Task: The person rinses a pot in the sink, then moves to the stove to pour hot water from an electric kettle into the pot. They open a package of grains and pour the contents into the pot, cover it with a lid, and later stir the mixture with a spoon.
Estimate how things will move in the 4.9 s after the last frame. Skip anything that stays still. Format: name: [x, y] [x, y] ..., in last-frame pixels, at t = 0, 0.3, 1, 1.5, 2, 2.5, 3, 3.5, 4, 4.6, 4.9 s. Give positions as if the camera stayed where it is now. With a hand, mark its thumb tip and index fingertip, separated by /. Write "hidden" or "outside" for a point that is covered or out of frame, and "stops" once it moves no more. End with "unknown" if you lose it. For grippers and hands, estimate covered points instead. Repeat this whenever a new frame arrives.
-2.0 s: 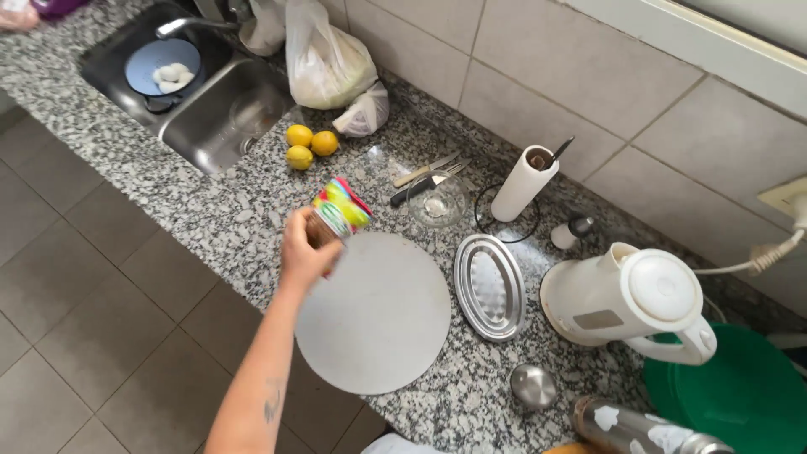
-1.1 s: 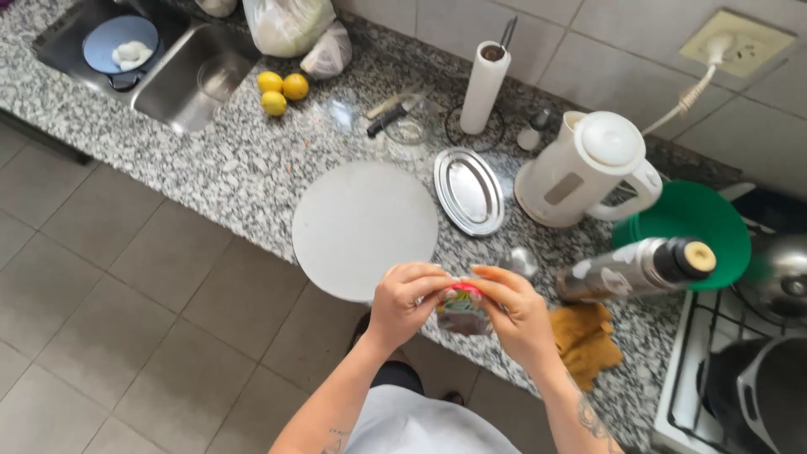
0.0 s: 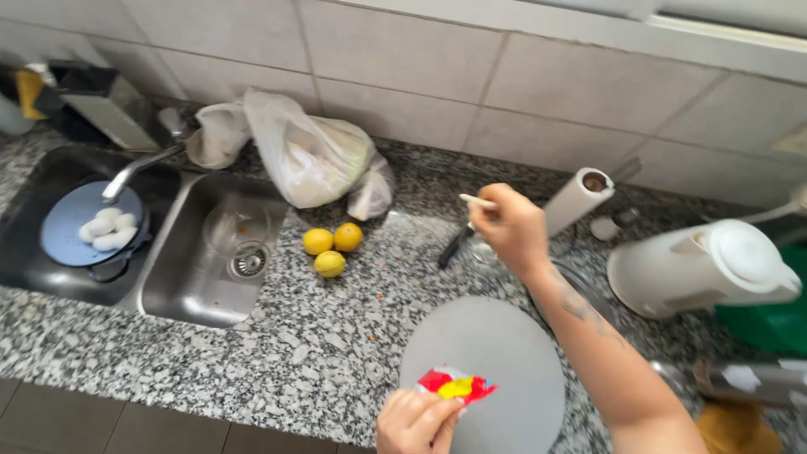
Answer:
red and yellow grain packet: [454, 388] [477, 370] [493, 363] [496, 368] [506, 365] [499, 365] [490, 357] [456, 350] [578, 403] outside outside
cream-handled knife: [480, 203] [574, 298] [521, 391] [516, 394] [498, 358] [496, 343] [526, 346] [524, 354] stops
small red packet corner scrap: hidden hidden hidden hidden hidden hidden hidden [467, 318] [425, 318] stops
left hand: [458, 405]/[458, 403] [463, 358]/[461, 357] [485, 350]/[489, 343] [488, 352]/[488, 348] [495, 359]/[499, 358] [491, 359]/[491, 357] [492, 340]/[488, 336] [491, 336]/[493, 336] [549, 411]/[550, 371] outside [704, 422]/[706, 366]
right hand: [483, 209]/[489, 214] [615, 332]/[623, 323] [557, 438]/[541, 414] [552, 441]/[537, 417] [528, 406]/[519, 390] [531, 385]/[524, 366] [527, 375]/[542, 344] [451, 349]/[458, 341] [587, 409]/[600, 406] outside outside

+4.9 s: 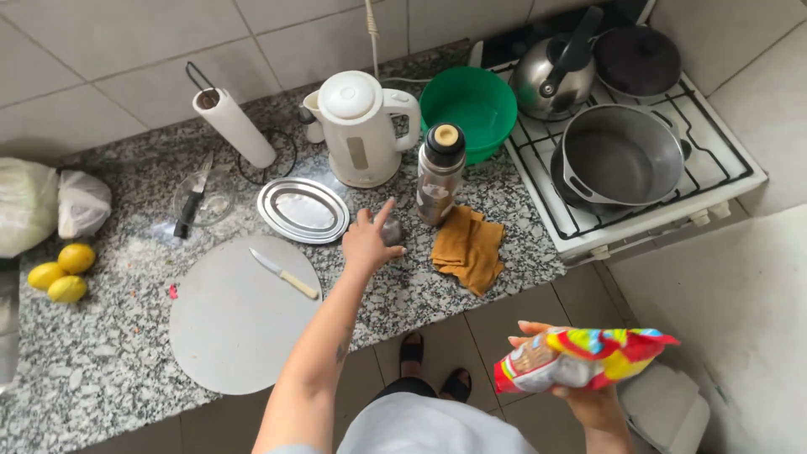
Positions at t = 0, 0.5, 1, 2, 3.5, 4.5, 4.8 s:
red and yellow grain packet: [583, 357] [586, 318] [530, 300] [612, 315] [725, 137] [704, 149] [638, 165]
small steel cup: [391, 232] [420, 280] [432, 288] [411, 258] [395, 223] stops
left hand: [401, 248]/[387, 204] [421, 300]/[409, 247] [432, 314]/[416, 254] [420, 291]/[403, 240] [557, 242]/[553, 236] [710, 106]/[716, 102] [630, 135]/[636, 129]
right hand: [555, 387]/[535, 329] [542, 348]/[565, 296] [514, 336]/[534, 284] [565, 338]/[606, 308] [752, 157]/[744, 132] [647, 203]/[663, 148] [598, 186]/[596, 166]

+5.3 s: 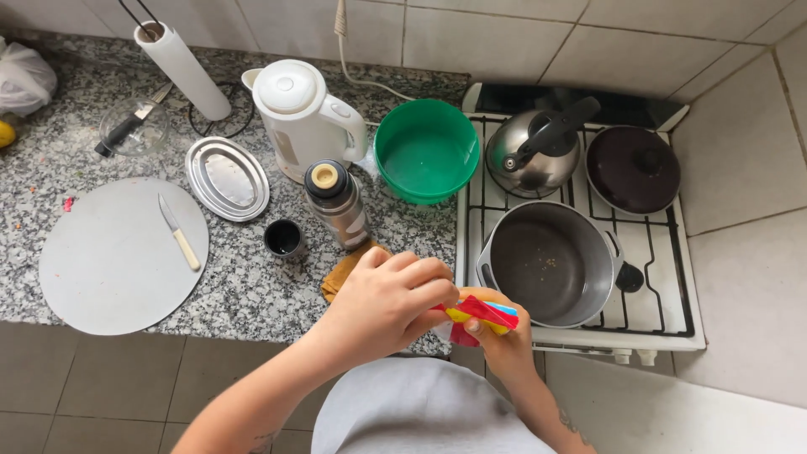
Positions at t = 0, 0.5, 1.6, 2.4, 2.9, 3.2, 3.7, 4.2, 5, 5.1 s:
red and yellow grain packet: [477, 317] [464, 309] [425, 285] [431, 289] [432, 287] [429, 289] [427, 295] [422, 300] [417, 304] [415, 306]
left hand: [454, 314]/[447, 301] [438, 302]/[434, 297] [405, 290]/[403, 284] [405, 294]/[421, 294] [420, 314]/[414, 299] [417, 320]/[410, 303] [417, 320]/[409, 308] [419, 330]/[411, 317] stops
right hand: [471, 321]/[458, 300] [470, 308]/[450, 298] [420, 298]/[429, 294] [428, 304]/[428, 303] [428, 306]/[426, 306] [426, 305]/[424, 306] [426, 311]/[423, 308] [416, 325]/[422, 323] [418, 321]/[421, 318] [417, 326]/[420, 326]

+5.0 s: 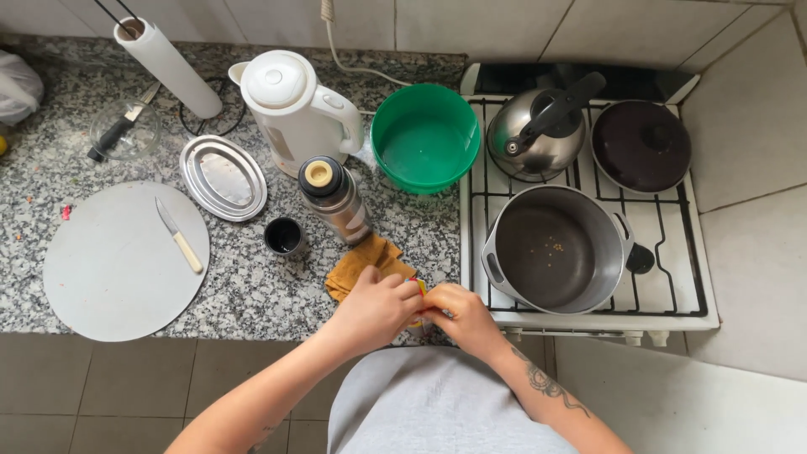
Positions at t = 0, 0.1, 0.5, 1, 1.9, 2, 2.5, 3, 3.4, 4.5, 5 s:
red and yellow grain packet: [417, 296] [415, 299] [418, 313] [432, 312] [607, 314] [611, 311] [624, 298] [628, 307] [620, 290] [616, 264] [635, 261]
left hand: [416, 317]/[411, 310] [416, 321]/[413, 316] [416, 339]/[407, 327] [390, 312]/[401, 318] [456, 288]/[461, 288] [447, 297]/[451, 297] [444, 323]/[449, 322] [603, 293]/[610, 298] [607, 278]/[612, 281] [603, 339]/[611, 337] [598, 337]/[607, 334]
right hand: [420, 314]/[422, 311] [418, 319]/[421, 319] [426, 336]/[428, 286] [428, 360]/[418, 308] [620, 349]/[628, 311] [632, 348]/[634, 307] [654, 332]/[650, 297] [592, 317]/[628, 289] [592, 299]/[633, 274] [610, 277]/[631, 250] [628, 271]/[653, 251]

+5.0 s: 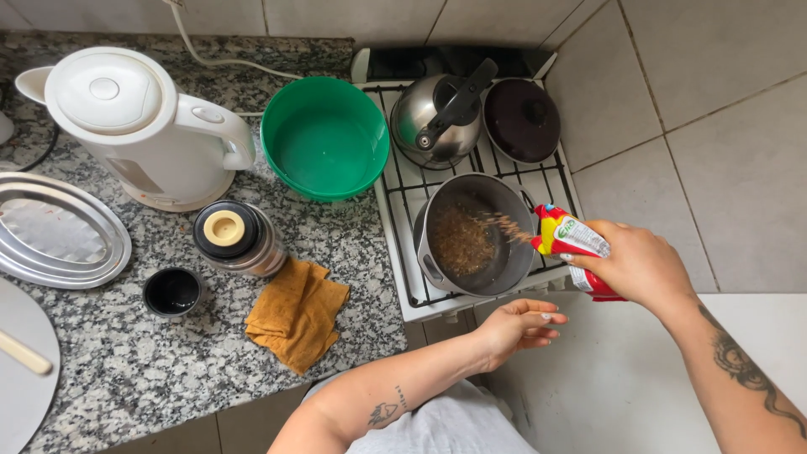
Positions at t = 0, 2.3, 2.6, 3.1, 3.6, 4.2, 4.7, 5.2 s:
red and yellow grain packet: [572, 245] [619, 296] [601, 280] [632, 270] [600, 239] [572, 227] [567, 235] [581, 242]
left hand: [549, 317]/[553, 310] [585, 303]/[589, 253] [570, 303]/[579, 272] [591, 326]/[600, 286] [497, 375]/[496, 361] [462, 381]/[460, 370] [459, 380]/[455, 369] [465, 397]/[465, 383]

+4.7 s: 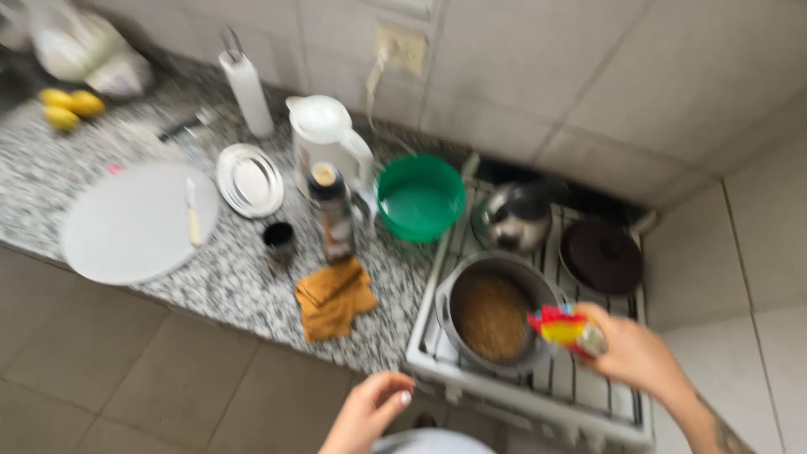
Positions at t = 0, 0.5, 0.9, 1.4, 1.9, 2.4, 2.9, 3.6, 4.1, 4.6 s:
red and yellow grain packet: [567, 329] [570, 329] [569, 320] [603, 331] [564, 319] [601, 335] [563, 318] [582, 332] [620, 325] [627, 337]
left hand: [408, 396]/[411, 388] [404, 414]/[413, 406] [403, 417]/[413, 409] [407, 415]/[417, 407] [402, 416]/[412, 408] [408, 417]/[416, 409] [403, 421]/[413, 413] [460, 391]/[466, 383] [601, 307]/[607, 289] [607, 319]/[615, 312]
right hand: [576, 358]/[574, 311] [582, 355]/[576, 322] [583, 343]/[579, 313] [616, 351]/[620, 331] [581, 340]/[573, 308] [614, 350]/[616, 336] [571, 338]/[574, 314] [560, 340]/[580, 314] [558, 340]/[600, 297] [563, 340]/[599, 306]

